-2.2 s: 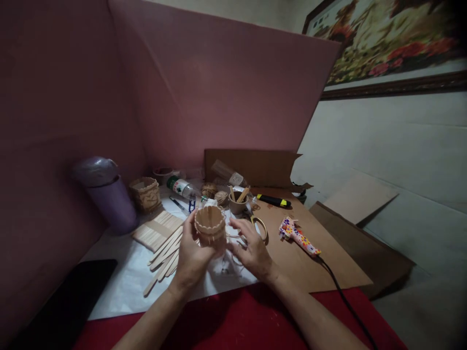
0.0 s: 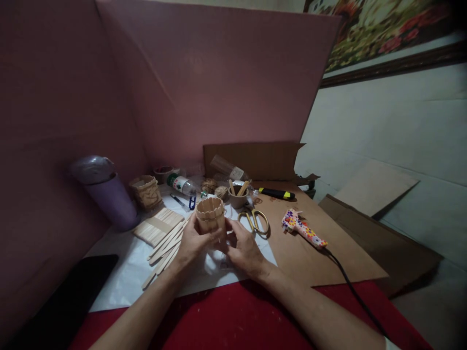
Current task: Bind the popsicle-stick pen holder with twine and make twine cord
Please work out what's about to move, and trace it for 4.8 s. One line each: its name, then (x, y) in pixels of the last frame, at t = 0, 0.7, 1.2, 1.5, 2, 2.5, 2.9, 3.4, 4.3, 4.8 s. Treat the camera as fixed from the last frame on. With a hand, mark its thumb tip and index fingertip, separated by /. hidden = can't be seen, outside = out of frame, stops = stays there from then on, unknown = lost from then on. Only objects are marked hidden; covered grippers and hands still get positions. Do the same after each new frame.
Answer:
popsicle-stick pen holder: (212, 220) (211, 219) (210, 219) (210, 218) (213, 218) (213, 219) (215, 226) (221, 227) (220, 224) (224, 230)
left hand: (220, 229)/(211, 211) (219, 230)/(217, 214) (218, 229)/(216, 215) (216, 229)/(220, 213) (219, 229)/(216, 209) (222, 231)/(223, 213) (219, 237)/(225, 215) (207, 222)/(203, 207) (209, 225)/(207, 226) (221, 236)/(219, 238)
right hand: (216, 243)/(218, 221) (217, 243)/(224, 214) (218, 243)/(222, 215) (215, 245)/(225, 214) (219, 241)/(226, 215) (218, 247)/(228, 215) (213, 248)/(230, 214) (221, 242)/(231, 211) (232, 230)/(231, 217) (226, 236)/(224, 233)

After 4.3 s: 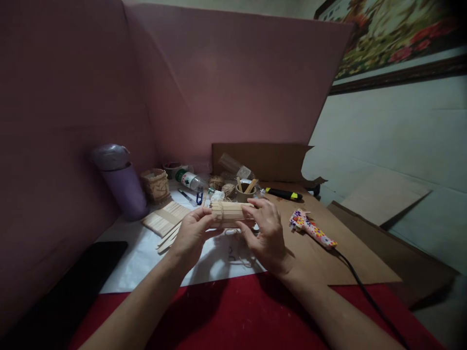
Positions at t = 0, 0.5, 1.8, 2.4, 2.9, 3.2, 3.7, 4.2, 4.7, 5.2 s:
left hand: (220, 215)/(218, 215) (232, 226)/(230, 228) (233, 227)/(230, 232) (234, 226)/(230, 229) (234, 228)/(229, 231) (234, 227)/(230, 230) (234, 226)/(230, 228) (233, 224)/(234, 232) (233, 227)/(234, 234) (229, 225)/(232, 231)
right hand: (242, 222)/(241, 209) (236, 226)/(234, 224) (236, 225)/(231, 228) (239, 226)/(232, 227) (237, 226)/(234, 230) (240, 225)/(234, 228) (238, 228)/(234, 228) (237, 228)/(235, 231) (236, 229)/(234, 234) (242, 224)/(240, 226)

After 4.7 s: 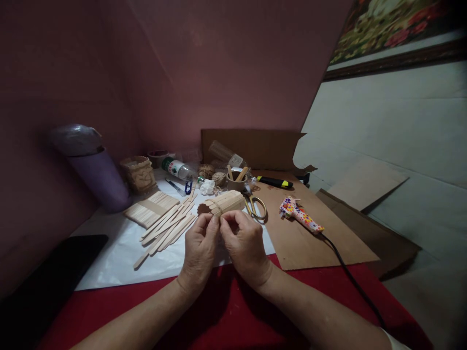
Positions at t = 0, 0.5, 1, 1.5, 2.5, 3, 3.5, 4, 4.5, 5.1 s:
popsicle-stick pen holder: (223, 204) (224, 209) (221, 212) (221, 211) (227, 202) (225, 196) (223, 199) (221, 198) (219, 195) (221, 200)
left hand: (220, 217)/(221, 224) (216, 216)/(220, 221) (214, 215)/(212, 220) (214, 212)/(220, 213) (209, 212)/(213, 210) (212, 213)/(213, 210) (209, 214)/(210, 212) (212, 215)/(214, 215) (211, 214)/(215, 213) (218, 215)/(219, 222)
right hand: (224, 219)/(222, 224) (230, 214)/(228, 216) (225, 220)/(220, 212) (225, 220)/(216, 215) (232, 228)/(214, 222) (221, 224)/(220, 216) (218, 223)/(217, 219) (221, 224)/(218, 223) (222, 224)/(220, 227) (223, 220)/(220, 225)

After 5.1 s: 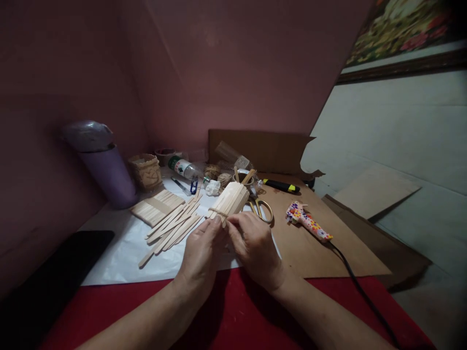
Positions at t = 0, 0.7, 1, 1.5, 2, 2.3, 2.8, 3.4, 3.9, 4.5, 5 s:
popsicle-stick pen holder: (229, 202) (229, 203) (228, 205) (232, 207) (233, 209) (231, 209) (225, 208) (228, 218) stops
left hand: (227, 218)/(227, 224) (227, 219)/(228, 226) (227, 221)/(228, 229) (230, 222)/(233, 224) (221, 220)/(227, 215) (219, 216)/(225, 212) (210, 207)/(213, 209) (227, 218)/(229, 216) (228, 220)/(226, 220) stops
right hand: (231, 223)/(227, 227) (233, 223)/(227, 227) (230, 225)/(227, 231) (237, 211)/(238, 223) (235, 214)/(238, 223) (244, 211)/(244, 228) (231, 222)/(231, 211) (231, 223)/(227, 219) (232, 223)/(227, 222) (231, 223)/(229, 224) (234, 223)/(230, 225)

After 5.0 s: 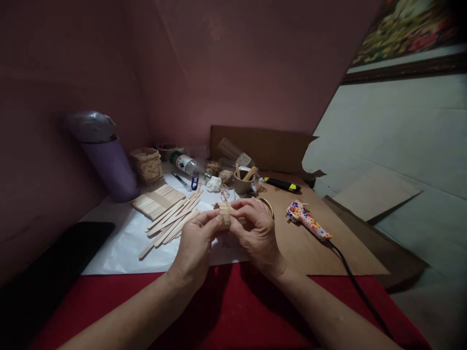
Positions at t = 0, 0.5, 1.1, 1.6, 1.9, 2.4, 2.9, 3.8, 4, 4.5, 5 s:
left hand: (229, 218)/(230, 214) (228, 217)/(230, 215) (228, 216)/(230, 213) (231, 221)/(224, 222) (232, 224)/(222, 225) (226, 224)/(220, 222) (230, 224)/(224, 222) stops

